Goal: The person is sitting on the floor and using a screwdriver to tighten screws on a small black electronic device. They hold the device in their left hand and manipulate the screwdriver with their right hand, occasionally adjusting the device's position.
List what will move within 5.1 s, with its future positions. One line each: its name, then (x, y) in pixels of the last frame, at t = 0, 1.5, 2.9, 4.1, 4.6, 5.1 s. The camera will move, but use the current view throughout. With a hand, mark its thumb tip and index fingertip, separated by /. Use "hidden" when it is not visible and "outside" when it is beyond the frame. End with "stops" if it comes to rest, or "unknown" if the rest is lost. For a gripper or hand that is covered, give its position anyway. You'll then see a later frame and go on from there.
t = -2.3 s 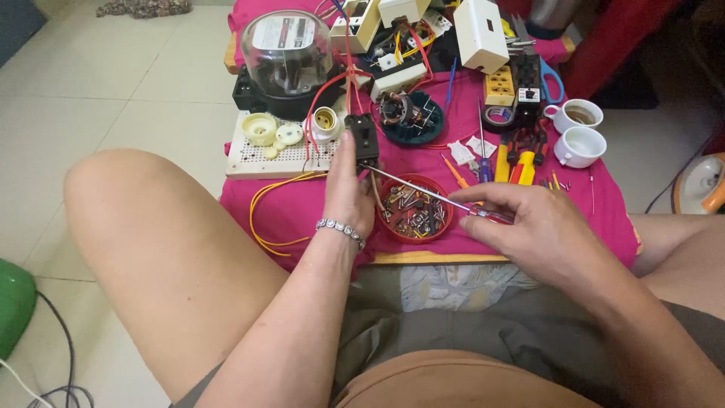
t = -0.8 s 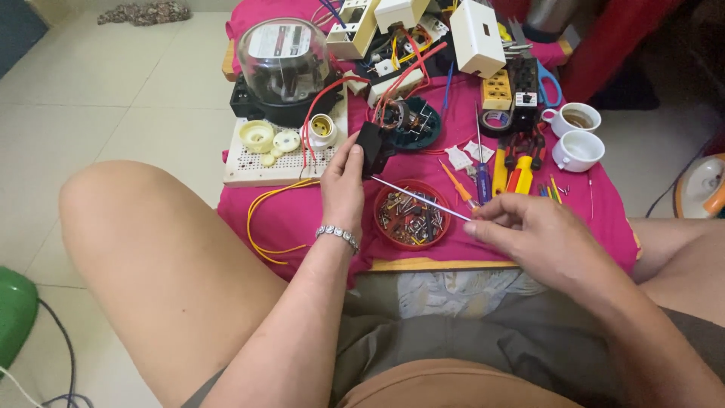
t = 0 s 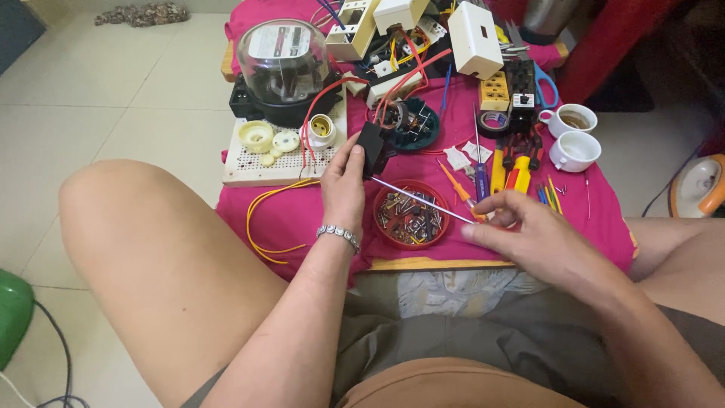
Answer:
small black device with red wires: (373, 150) (371, 150) (372, 150) (369, 147) (368, 149) (356, 150)
left hand: (357, 152)/(361, 137) (357, 148)/(358, 135) (356, 153)/(361, 138) (353, 149)/(358, 134) (352, 150)/(358, 135) (333, 155)/(346, 147)
right hand: (468, 231)/(478, 218) (465, 231)/(472, 219) (478, 215)/(465, 248) (464, 231)/(443, 214) (463, 224)/(433, 221) (477, 221)/(456, 210)

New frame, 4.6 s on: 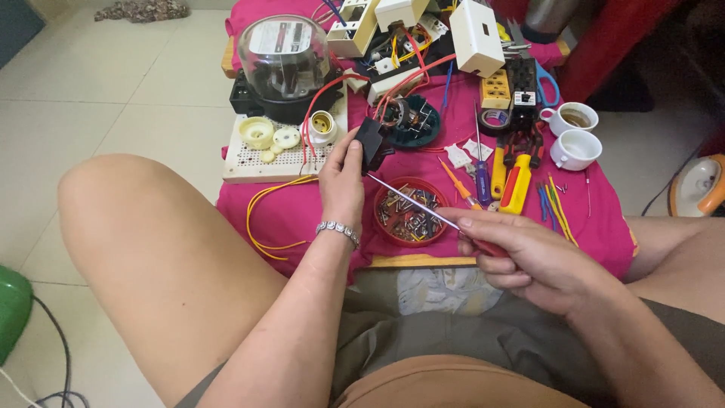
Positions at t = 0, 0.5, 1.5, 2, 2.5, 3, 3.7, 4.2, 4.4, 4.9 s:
small black device with red wires: (370, 145) (358, 147) (374, 142) (378, 152) (373, 145) (377, 148) (383, 150) (397, 156) (402, 157) (406, 160)
long screwdriver with red handle: (450, 223) (454, 206) (457, 219) (459, 222) (457, 214) (463, 211) (465, 219) (470, 225) (473, 228) (468, 231)
left hand: (355, 147)/(361, 131) (335, 151)/(348, 143) (356, 144)/(360, 130) (368, 149)/(367, 140) (356, 147)/(360, 133) (361, 149)/(364, 136) (368, 150)/(374, 137) (382, 156)/(386, 144) (387, 158)/(391, 144) (394, 162)/(397, 145)
right hand: (465, 222)/(435, 218) (479, 219)/(458, 207) (478, 215)/(452, 217) (468, 239)/(455, 221) (474, 233)/(472, 224) (478, 237)/(480, 219) (483, 233)/(476, 225) (483, 232)/(482, 234) (481, 242)/(480, 237) (471, 244)/(467, 240)

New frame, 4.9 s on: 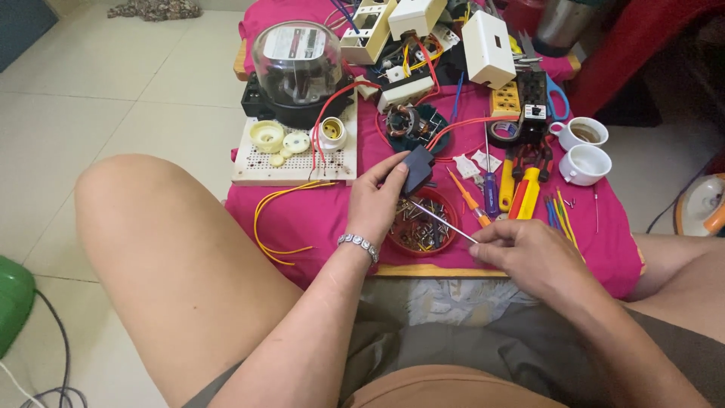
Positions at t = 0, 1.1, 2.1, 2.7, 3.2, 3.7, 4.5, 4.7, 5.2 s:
small black device with red wires: (417, 169) (388, 157) (372, 156) (373, 158) (377, 160) (387, 157) (398, 157) (407, 161) (379, 149)
long screwdriver with red handle: (477, 243) (452, 212) (561, 228) (594, 223) (470, 232) (469, 233) (472, 235) (471, 236) (463, 231)
short pale pink wire piece: hidden (405, 208) hidden (548, 215) stops
left hand: (405, 170)/(408, 154) (367, 158)/(380, 167) (354, 161)/(364, 157) (355, 162)/(366, 157) (356, 160)/(373, 162) (363, 156)/(380, 160) (375, 155)/(390, 157) (385, 155)/(395, 158) (357, 147)/(368, 146)
right hand: (480, 255)/(475, 251) (431, 228)/(430, 234) (535, 202)/(535, 207) (577, 226)/(582, 220) (484, 251)/(472, 237) (482, 247)/(472, 235) (480, 249)/(470, 242) (479, 246)/(468, 237) (477, 252)/(467, 232)

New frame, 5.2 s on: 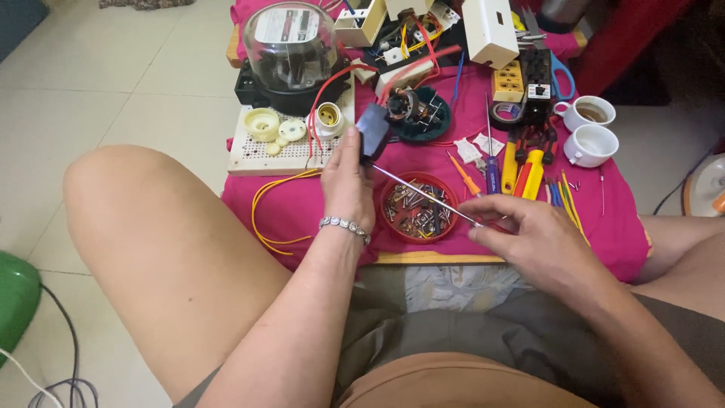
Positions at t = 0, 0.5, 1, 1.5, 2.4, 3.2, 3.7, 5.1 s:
right hand: (474, 235)/(465, 215) (470, 233)/(473, 225) (473, 226)/(481, 217) (472, 231)/(481, 223) (469, 227)/(475, 220) (487, 207)/(477, 231) (482, 216)/(472, 238) (474, 224)/(470, 208)

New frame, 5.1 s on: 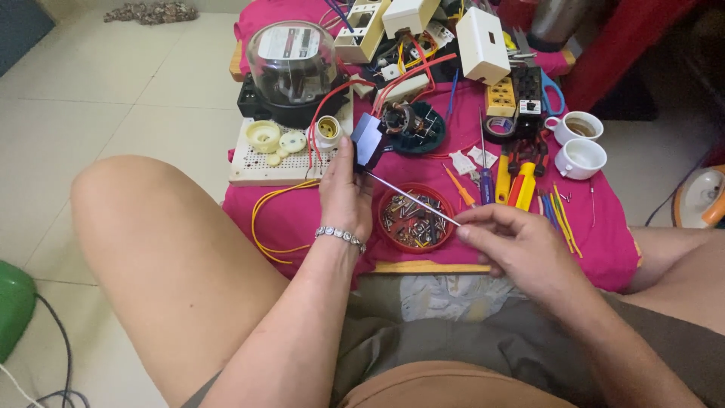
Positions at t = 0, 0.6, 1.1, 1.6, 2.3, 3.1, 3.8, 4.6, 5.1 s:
small black device with red wires: (367, 142) (367, 140) (368, 141) (367, 141) (366, 142) (358, 149) (425, 226) (454, 176) (444, 170)
long screwdriver with red handle: (451, 221) (447, 229) (446, 230) (442, 234) (436, 237) (441, 225) (447, 199) (482, 178) (481, 173)
left hand: (346, 132)/(354, 142) (346, 133)/(352, 146) (341, 139)/(362, 138) (341, 129)/(353, 143) (336, 141)/(358, 141) (331, 135)/(343, 148) (425, 167)/(436, 213) (440, 182)/(448, 189) (429, 179)/(435, 177)
right hand: (468, 234)/(465, 219) (454, 248)/(446, 224) (473, 232)/(461, 254) (454, 238)/(438, 229) (450, 242)/(421, 229) (447, 255)/(438, 244) (435, 255)/(452, 235) (463, 186)/(475, 197) (462, 198)/(471, 199)

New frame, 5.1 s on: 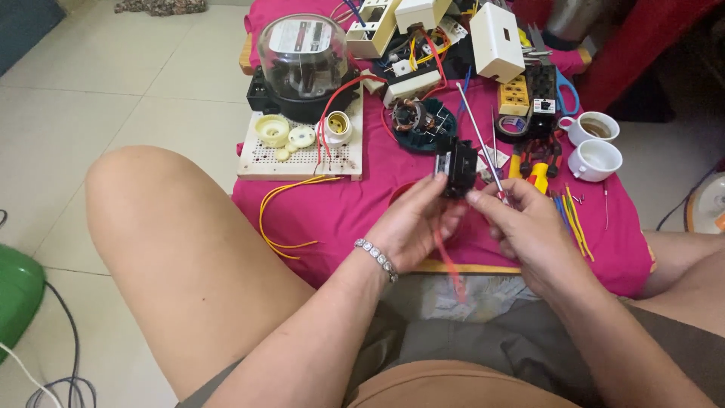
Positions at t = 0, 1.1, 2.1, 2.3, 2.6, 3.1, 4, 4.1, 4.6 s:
small black device with red wires: (457, 168) (399, 152) (410, 155) (408, 155) (405, 159) (401, 150) (414, 154) (415, 155) (420, 161)
long screwdriver with red handle: (494, 172) (482, 218) (478, 227) (477, 230) (480, 228) (478, 219) (481, 231) stops
left hand: (441, 176)/(446, 175) (376, 154)/(387, 171) (393, 154)/(397, 162) (392, 154)/(396, 162) (391, 160)/(392, 165) (388, 152)/(391, 158) (400, 159)/(397, 158) (401, 160)/(398, 160) (407, 165)/(403, 163)
right hand: (474, 196)/(483, 198) (502, 242)/(491, 222) (503, 242)/(483, 232) (494, 249)/(478, 232) (494, 257)/(484, 223) (496, 250)/(490, 218) (498, 250)/(486, 248) (504, 240)/(488, 262) (496, 253)/(485, 257)

